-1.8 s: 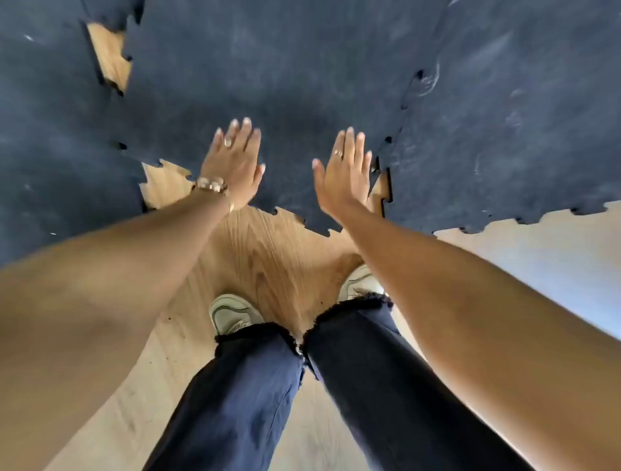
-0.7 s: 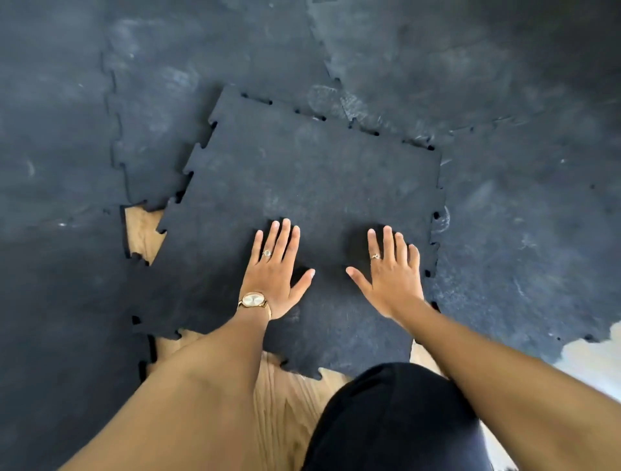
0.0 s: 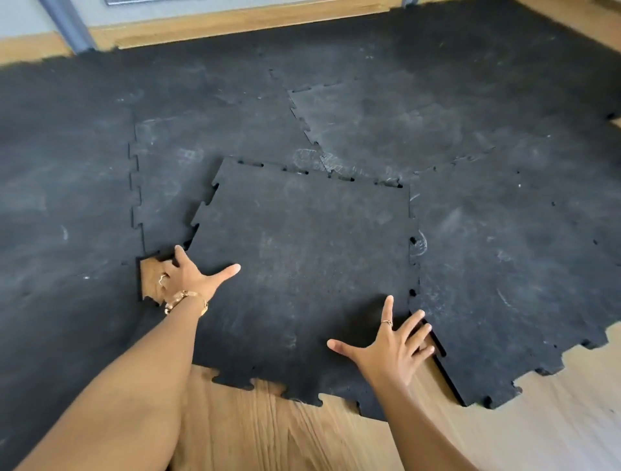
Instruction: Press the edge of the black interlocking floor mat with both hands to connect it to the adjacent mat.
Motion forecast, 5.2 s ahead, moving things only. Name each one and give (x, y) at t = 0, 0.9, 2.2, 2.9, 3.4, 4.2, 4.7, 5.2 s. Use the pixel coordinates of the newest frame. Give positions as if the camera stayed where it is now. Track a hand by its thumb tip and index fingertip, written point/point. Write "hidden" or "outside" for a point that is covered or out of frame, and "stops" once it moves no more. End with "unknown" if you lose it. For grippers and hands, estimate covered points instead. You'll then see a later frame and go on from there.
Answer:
black interlocking floor mat tile: (303, 267) (279, 320) (276, 343) (275, 339) (261, 333) (289, 325) (286, 330) (291, 328)
left hand: (241, 269)/(179, 249) (209, 367)/(143, 333) (223, 421)/(138, 390) (279, 384)/(218, 357) (326, 277)/(296, 254) (332, 288)/(307, 263) (459, 371)/(439, 337) (451, 356)/(444, 339)
right hand: (329, 337)/(398, 296) (340, 328)/(392, 299) (362, 333)/(429, 316) (372, 338)/(436, 317) (376, 334)/(435, 323) (385, 331)/(437, 323) (380, 370)/(464, 427) (373, 379)/(458, 421)

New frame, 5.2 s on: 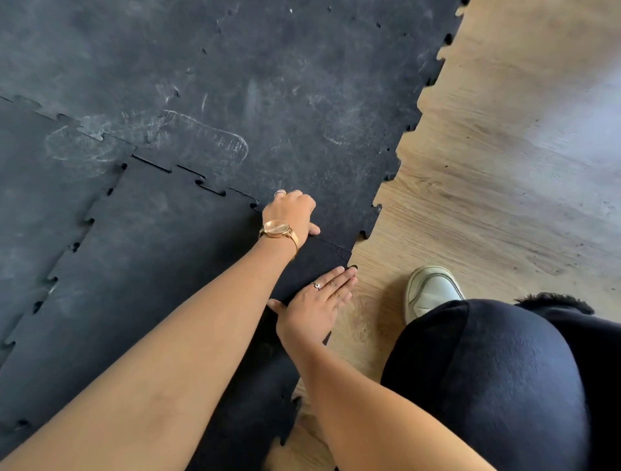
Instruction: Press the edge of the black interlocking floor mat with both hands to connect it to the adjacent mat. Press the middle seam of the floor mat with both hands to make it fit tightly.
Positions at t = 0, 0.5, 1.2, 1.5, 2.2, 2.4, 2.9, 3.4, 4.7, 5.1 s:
black interlocking floor mat tile: (146, 335) (145, 329) (151, 330) (156, 335) (175, 312) (182, 309) (194, 311) (190, 308) (153, 312) (149, 305)
left hand: (317, 225)/(302, 217) (325, 230)/(290, 206) (279, 197)/(289, 195) (286, 215)/(271, 183) (221, 215)/(199, 186) (220, 216)/(200, 186) (213, 210)/(166, 189) (212, 206)/(167, 184) (126, 195)/(88, 194) (126, 196)/(91, 196)
right hand: (270, 296)/(345, 270) (267, 294)/(344, 269) (264, 295)/(345, 270) (245, 295)/(331, 280) (244, 219)/(266, 170) (244, 218)/(263, 171) (248, 203)/(263, 171) (251, 198)/(264, 161) (151, 150)/(159, 122) (94, 144)/(96, 125)

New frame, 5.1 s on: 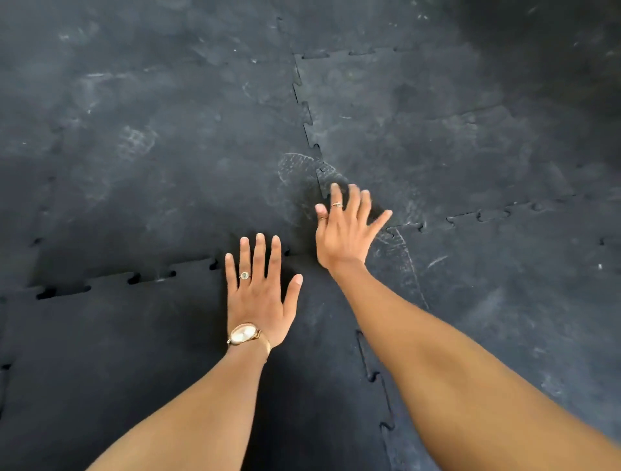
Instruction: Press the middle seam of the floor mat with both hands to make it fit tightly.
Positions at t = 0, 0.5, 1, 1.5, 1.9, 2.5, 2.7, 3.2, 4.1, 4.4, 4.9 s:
black interlocking floor mat tile: (199, 403) (188, 406) (188, 395) (193, 397) (187, 409) (201, 417) (208, 414) (196, 408) (197, 398) (196, 402) (214, 412)
left hand: (294, 274)/(271, 239) (277, 187)/(259, 171) (286, 195)/(271, 174) (226, 217)/(192, 193) (207, 227)/(182, 199) (179, 306)/(166, 270) (178, 304)/(150, 269) (152, 303)/(120, 277) (143, 294)/(126, 274) (145, 298)/(134, 280) (91, 321)/(38, 287)
right hand: (320, 205)/(336, 188) (320, 203)/(342, 182) (331, 212)/(355, 194) (308, 212)/(333, 184) (250, 300)/(273, 267) (245, 299)/(268, 265) (244, 300)/(268, 265) (243, 300)/(268, 264) (178, 300)/(193, 266) (171, 297)/(191, 265) (173, 296)/(185, 264)

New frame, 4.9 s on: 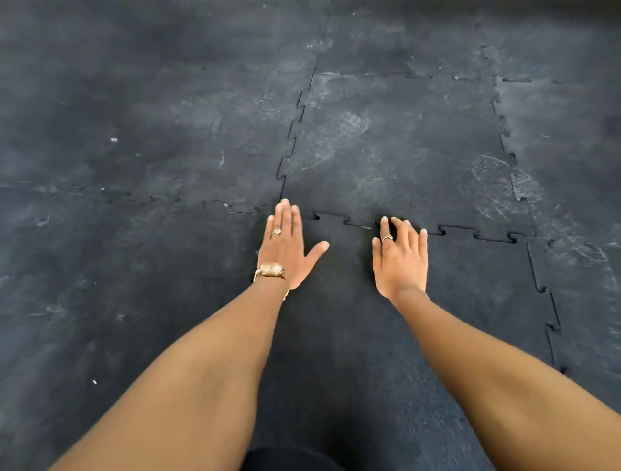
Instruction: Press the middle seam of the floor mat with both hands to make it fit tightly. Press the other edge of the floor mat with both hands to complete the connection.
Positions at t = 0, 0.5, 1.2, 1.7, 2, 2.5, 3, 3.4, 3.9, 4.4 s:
black interlocking floor mat tile: (393, 345) (396, 337) (392, 332) (391, 332) (396, 331) (388, 334) (383, 325) (381, 334) (379, 346) (364, 323)
left hand: (320, 241)/(293, 206) (298, 242)/(275, 213) (295, 237)/(276, 222) (295, 234)/(281, 208) (296, 230)/(279, 214) (280, 286)/(262, 256) (281, 282)/(266, 250) (281, 282)/(265, 251) (282, 344)/(256, 315) (285, 348)/(255, 310)
right hand: (380, 241)/(389, 221) (322, 252)/(331, 222) (327, 254)/(336, 236) (319, 244)/(323, 213) (320, 244)/(320, 228) (297, 303)/(317, 247) (301, 304)/(316, 247) (301, 304)/(315, 249) (287, 285)/(314, 248) (235, 290)/(315, 243)

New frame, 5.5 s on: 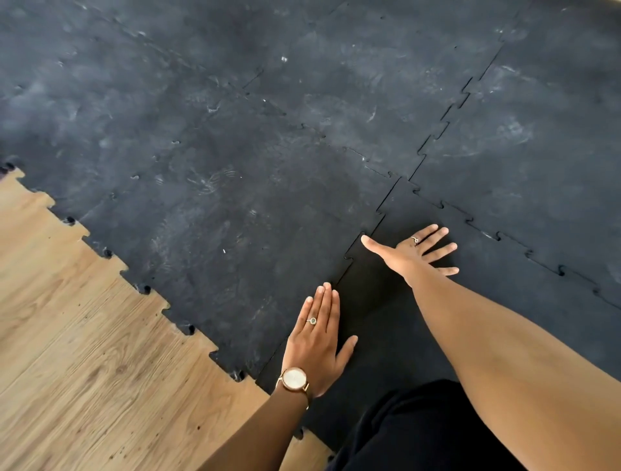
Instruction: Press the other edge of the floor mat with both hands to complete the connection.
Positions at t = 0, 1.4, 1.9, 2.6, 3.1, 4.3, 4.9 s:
black interlocking floor mat tile: (456, 325) (447, 334) (449, 332) (440, 322) (445, 333) (442, 336) (450, 336)
left hand: (353, 333)/(332, 297) (307, 341)/(277, 306) (291, 360)/(238, 281) (283, 355)/(246, 276) (290, 341)/(251, 278) (285, 367)/(256, 283) (280, 366)/(297, 299)
right hand: (356, 236)/(430, 228) (319, 290)/(379, 256) (299, 313)/(375, 255) (293, 305)/(374, 253) (304, 309)/(374, 258) (306, 313)/(375, 257) (326, 281)/(374, 257)

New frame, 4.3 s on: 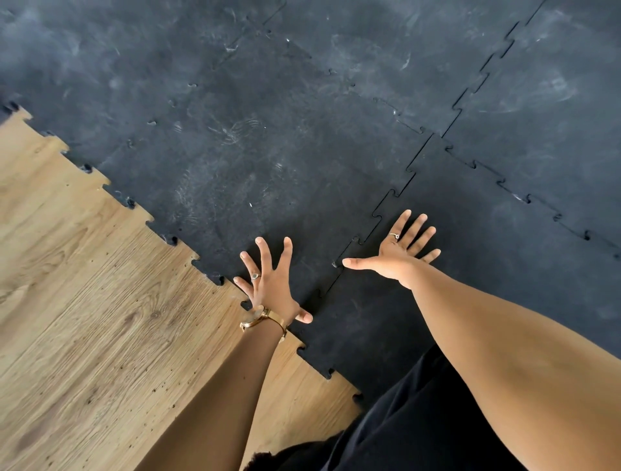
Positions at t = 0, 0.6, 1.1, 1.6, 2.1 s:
black interlocking floor mat tile: (471, 291) (479, 291) (484, 278) (495, 269) (489, 291)
left hand: (313, 316)/(285, 237) (308, 315)/(328, 254) (305, 309)/(335, 254) (305, 302)/(337, 251) (305, 312)/(336, 258)
right hand: (337, 267)/(405, 215) (356, 237)/(404, 215) (352, 232)/(406, 211) (354, 228)/(408, 209) (356, 235)/(407, 213)

